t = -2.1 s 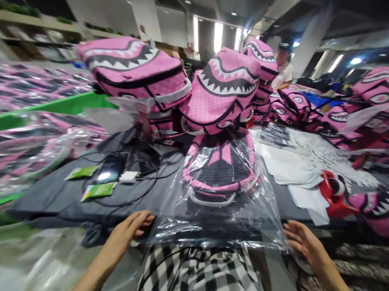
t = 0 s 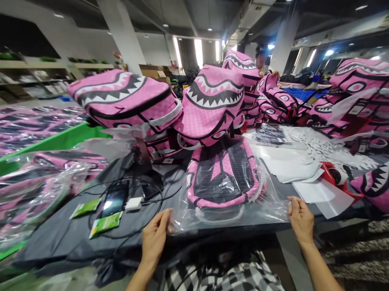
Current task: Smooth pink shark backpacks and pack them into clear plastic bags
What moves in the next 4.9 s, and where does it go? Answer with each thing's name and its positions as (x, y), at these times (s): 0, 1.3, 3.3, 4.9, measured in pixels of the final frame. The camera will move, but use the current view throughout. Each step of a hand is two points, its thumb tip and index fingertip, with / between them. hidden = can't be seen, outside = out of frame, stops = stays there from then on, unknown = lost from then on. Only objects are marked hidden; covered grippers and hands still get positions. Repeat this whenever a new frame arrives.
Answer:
clear plastic bag: (226, 198) (237, 192) hidden (231, 192)
left hand: (168, 211)/(171, 209) (217, 204)/(213, 208) unknown
right hand: (294, 198)/(289, 200) (298, 199)/(293, 201) (359, 206)/(370, 224) (326, 178)/(329, 185)

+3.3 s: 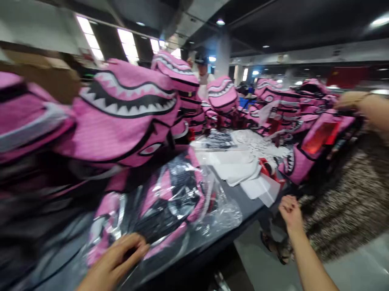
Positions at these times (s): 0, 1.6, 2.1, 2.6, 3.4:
clear plastic bag: hidden (174, 217) (173, 217) (172, 216) (156, 212)
right hand: (282, 188)/(290, 199) (259, 173)/(263, 178) unknown

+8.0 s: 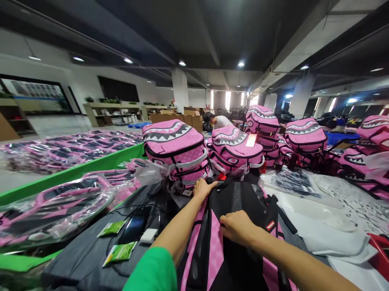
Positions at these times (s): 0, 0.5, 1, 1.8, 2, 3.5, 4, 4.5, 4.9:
pink shark backpack: (237, 234) (238, 233) (230, 227) (236, 232) (241, 234) (239, 229) (241, 235) (235, 234) (235, 227)
left hand: (215, 181)/(205, 179) (194, 182)/(194, 188) (185, 189)/(189, 193) (216, 168)/(216, 176) (225, 178)/(221, 185) (284, 218)/(291, 214) (264, 206)/(259, 213) unknown
right hand: (223, 226)/(224, 226) (198, 195)/(198, 191) (200, 200)/(203, 202) (237, 270)/(226, 263) (254, 288)/(242, 289) (291, 218)/(295, 219) (287, 180)/(288, 181) (242, 185)/(243, 184) (238, 193)/(245, 184)

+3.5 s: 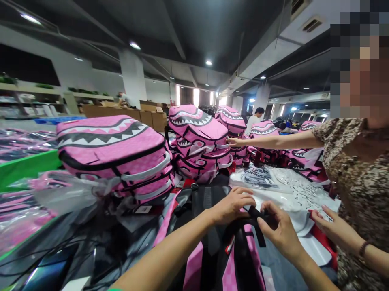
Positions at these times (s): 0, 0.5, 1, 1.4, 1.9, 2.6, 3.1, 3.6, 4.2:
pink shark backpack: (210, 242) (213, 247) (207, 244) (206, 236) (209, 264) (209, 251) (207, 240) (208, 244) (201, 241)
left hand: (253, 217)/(259, 212) (235, 208)/(231, 216) unknown
right hand: (259, 217)/(262, 217) (254, 180)/(255, 179) (212, 189)/(214, 187) (209, 197)/(216, 187) (211, 226)/(214, 208) (220, 195)/(215, 190) (222, 197)/(219, 190) (220, 196)/(220, 189) (204, 247)/(196, 236)

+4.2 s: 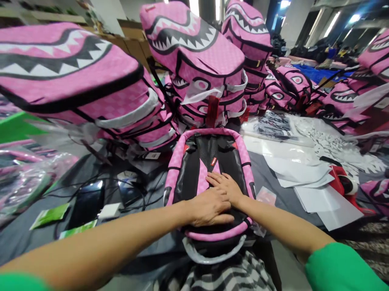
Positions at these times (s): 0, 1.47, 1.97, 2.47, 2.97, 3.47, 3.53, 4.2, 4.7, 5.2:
pink shark backpack: (210, 186) (220, 195) (219, 176) (216, 178) (216, 192) (224, 215) stops
clear plastic bag: hidden hidden (272, 138) (267, 133) (246, 142) (245, 161) (243, 161) (233, 170) (237, 175) (237, 144)
left hand: (231, 218)/(223, 216) (227, 179)/(226, 163) (221, 181)/(225, 165) (223, 180)/(225, 165) (229, 176)/(229, 167) (218, 178)/(212, 166) (217, 174)/(213, 159) (193, 161)/(196, 156) (193, 164)/(197, 162) unknown
right hand: (213, 189)/(205, 180) (224, 174)/(221, 166) (253, 147)/(254, 149) (275, 122)/(276, 125) (234, 158)/(235, 162) (239, 153)/(241, 159) (234, 156)/(237, 162) (278, 187)/(275, 183) (290, 180)/(289, 180) (290, 145)/(297, 151)

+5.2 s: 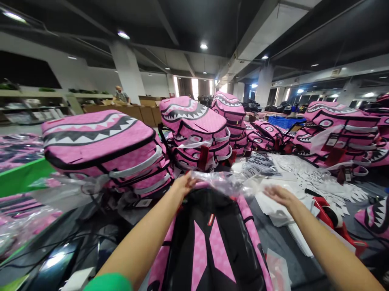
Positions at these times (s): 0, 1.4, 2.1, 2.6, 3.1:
clear plastic bag: (225, 183) (219, 253) (209, 252) (201, 251) (206, 246)

